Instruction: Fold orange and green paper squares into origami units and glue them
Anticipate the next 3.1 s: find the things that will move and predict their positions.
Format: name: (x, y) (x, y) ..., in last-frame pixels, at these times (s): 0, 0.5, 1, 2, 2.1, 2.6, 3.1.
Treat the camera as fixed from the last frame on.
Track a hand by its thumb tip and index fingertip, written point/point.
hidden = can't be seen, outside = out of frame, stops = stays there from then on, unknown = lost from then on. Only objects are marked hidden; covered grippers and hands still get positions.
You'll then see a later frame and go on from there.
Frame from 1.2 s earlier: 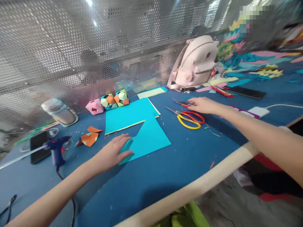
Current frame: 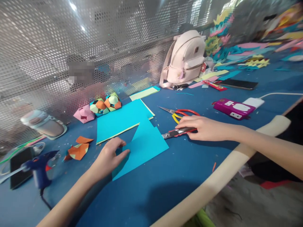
red and black utility knife: (181, 131) (188, 140) (187, 142) (188, 143) (188, 143) (188, 144) (189, 148)
left hand: (128, 149)/(125, 148) (134, 153)/(142, 143) (139, 157)/(147, 147) stops
right hand: (190, 133)/(175, 130) (198, 140)/(186, 138) (199, 142)/(188, 140) (199, 143)/(187, 142) (199, 144)/(187, 142) (198, 145)/(186, 143) (201, 151)/(186, 146)

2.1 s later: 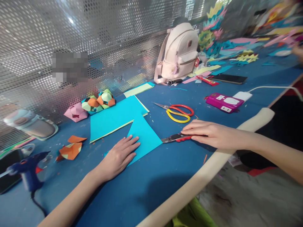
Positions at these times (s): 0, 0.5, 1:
right hand: (191, 137)/(180, 136) (190, 139)/(179, 137) (193, 144)/(179, 141)

